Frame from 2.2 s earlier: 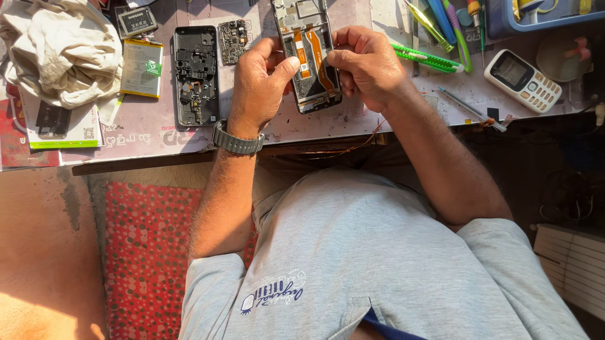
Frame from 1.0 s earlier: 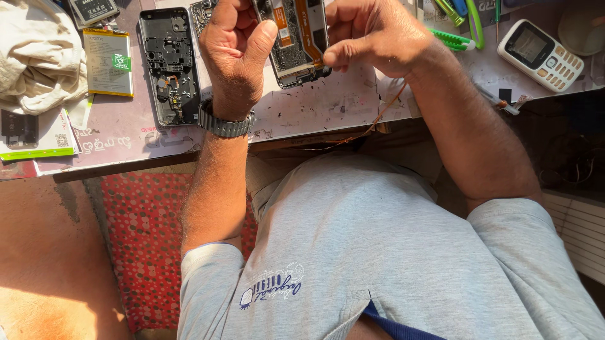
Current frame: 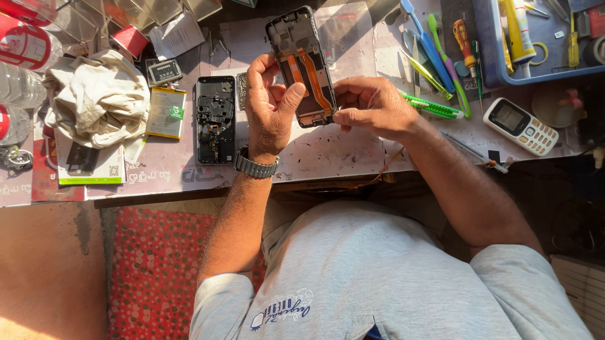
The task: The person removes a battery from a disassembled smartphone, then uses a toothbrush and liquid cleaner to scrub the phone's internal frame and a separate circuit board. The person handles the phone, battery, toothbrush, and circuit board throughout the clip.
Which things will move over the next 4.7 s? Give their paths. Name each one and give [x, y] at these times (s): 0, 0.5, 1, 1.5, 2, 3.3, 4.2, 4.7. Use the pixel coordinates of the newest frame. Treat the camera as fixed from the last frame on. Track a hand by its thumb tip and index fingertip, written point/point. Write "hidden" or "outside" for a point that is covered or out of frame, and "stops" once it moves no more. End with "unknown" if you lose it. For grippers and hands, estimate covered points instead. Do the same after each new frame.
smartphone frame with cracked screen and orange flex cables: [302, 67] [272, 78] [268, 86] [265, 82] [267, 80] [272, 86] [300, 97] [323, 101]
left hand: [299, 86]/[276, 54] [246, 78]/[288, 52] [220, 76]/[289, 58] [216, 78]/[285, 68] [222, 76]/[285, 69] [233, 82]/[288, 63] [287, 87]/[294, 68] [305, 101]/[309, 79]
right hand: [337, 117]/[324, 93] [326, 113]/[318, 85] [351, 73]/[351, 73] [359, 69]/[357, 71] [359, 68]/[357, 71] [355, 74]/[355, 77] [335, 109]/[324, 76] [347, 94]/[339, 88]

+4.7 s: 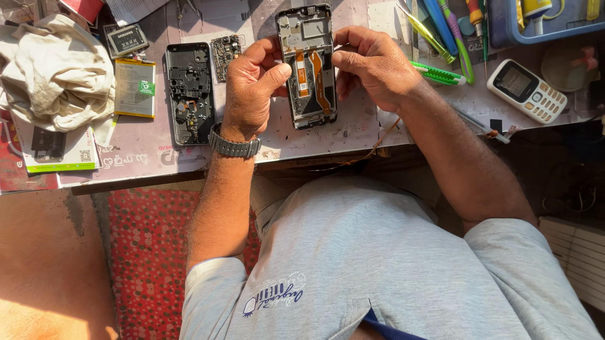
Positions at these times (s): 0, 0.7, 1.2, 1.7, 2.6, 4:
smartphone frame with cracked screen and orange flex cables: [307, 66] [307, 54] [305, 56] [307, 60] [308, 65] [310, 69]
left hand: [286, 68]/[289, 40] [288, 68]/[291, 38] [288, 71]/[292, 43] [286, 76]/[293, 53] [287, 82]/[294, 58] [286, 81]/[293, 57]
right hand: [334, 57]/[325, 50] [331, 65]/[325, 55] [331, 60]/[325, 55] [331, 71]/[331, 64] [332, 71]/[326, 59] [333, 69]/[324, 56]

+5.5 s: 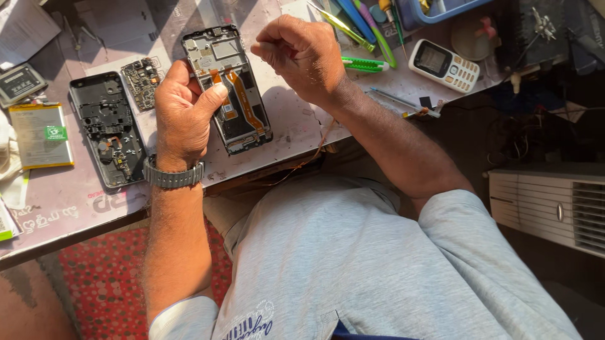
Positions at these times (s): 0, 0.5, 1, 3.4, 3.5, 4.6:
smartphone frame with cracked screen and orange flex cables: [228, 90] [226, 96] [230, 100] [228, 114] stops
green utility knife: [359, 64] [359, 64] [359, 64] [332, 55] [304, 34] [361, 62]
blue toothbrush: [355, 16] [355, 16] hidden [337, 4] hidden hidden
yellow-green metallic tweezers: [342, 26] [342, 26] [342, 26] [326, 26] hidden hidden
left hand: [224, 88]/[216, 62] [231, 87]/[215, 57] [227, 87]/[191, 48] [216, 72]/[190, 53] stops

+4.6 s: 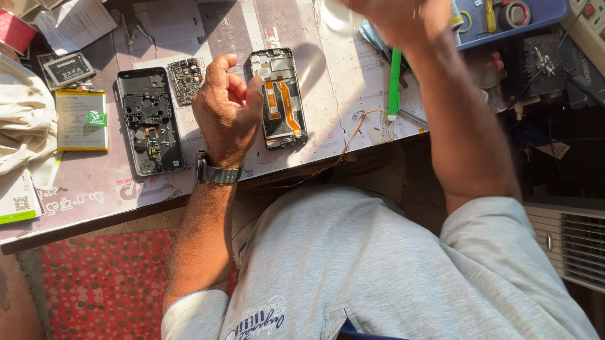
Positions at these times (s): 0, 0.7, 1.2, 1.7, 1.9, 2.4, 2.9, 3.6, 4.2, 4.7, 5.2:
smartphone frame with cracked screen and orange flex cables: [279, 98] [279, 98] [279, 98] [279, 98] [279, 98] [279, 98] [279, 98] [279, 98] [261, 115] [267, 107] [262, 106]
green and purple toothbrush: hidden [366, 36] [345, 58] [342, 70] [339, 72] [335, 71] [342, 79] [363, 94] [279, 76] [296, 77] [328, 99]
clear pump bottle of liquid cleaner: [340, 13] [330, 36] [334, 38] [336, 42] [334, 41] [329, 42] [337, 45] [322, 26] hidden hidden [322, 34]
left hand: [258, 80]/[237, 62] [338, 12]/outside outside outside outside outside [324, 28]/outside [301, 28]/[290, 11] [260, 121]/[224, 92] [261, 96]/[249, 94] [255, 101]/[240, 69]
right hand: [344, 12]/outside [353, 57]/[355, 23] [337, 80]/[357, 27] [335, 89]/[354, 33] [332, 91]/[350, 35] [326, 90]/[346, 33] [347, 90]/[346, 35] [372, 111]/[360, 70] [276, 116]/[278, 72] [287, 108]/[291, 69] [326, 115]/[329, 94]

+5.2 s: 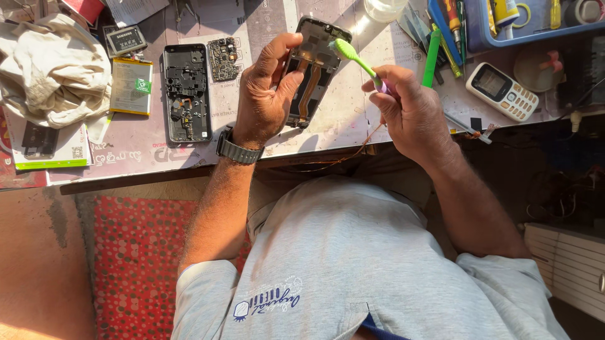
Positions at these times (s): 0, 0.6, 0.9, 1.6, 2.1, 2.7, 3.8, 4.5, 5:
smartphone frame with cracked screen and orange flex cables: [313, 73] [304, 74] [303, 73] [302, 72] [305, 70] [300, 69] [303, 70] [303, 83] [306, 89]
green and purple toothbrush: [375, 78] [359, 85] [355, 84] [355, 83] [351, 87] [373, 74] [355, 81] [360, 62] [352, 72]
left hand: [302, 73]/[294, 38] [302, 72]/[300, 65] [298, 76]/[297, 66] [304, 72]/[299, 67] [304, 71]/[299, 65] [302, 72]/[296, 65] [302, 71]/[285, 66] [308, 74]/[290, 59] [314, 79]/[290, 54]
right hand: [371, 95]/[378, 74] [361, 99]/[361, 75] [357, 100]/[354, 75] [355, 102]/[352, 78] [357, 105]/[352, 81] [377, 88]/[374, 67] [359, 96]/[355, 76] [367, 77]/[362, 60] [356, 85]/[349, 70]

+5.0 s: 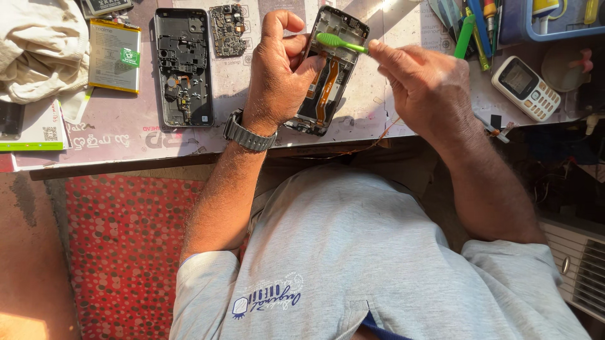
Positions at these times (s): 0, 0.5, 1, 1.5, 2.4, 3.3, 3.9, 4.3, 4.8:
smartphone frame with cracked screen and orange flex cables: [328, 71] [329, 69] [328, 70] [326, 68] [327, 68] [332, 65] [329, 58] stops
green and purple toothbrush: [373, 52] [369, 57] [390, 40] [378, 42] [381, 42] [381, 64] [396, 60] [390, 63] [381, 74]
left hand: [326, 56]/[302, 25] [324, 54]/[304, 21] [324, 54]/[303, 20] [324, 54]/[303, 18] [323, 54]/[304, 20] [323, 54]/[313, 35] [317, 49]/[324, 42] [325, 54]/[321, 48] [324, 53]/[320, 49]
right hand: [375, 67]/[371, 50] [371, 73]/[367, 53] [387, 55]/[384, 36] [378, 59]/[377, 35] [377, 55]/[375, 37] [380, 79]/[376, 58] [394, 77]/[397, 57] [387, 79]/[389, 60] [385, 93]/[384, 70]

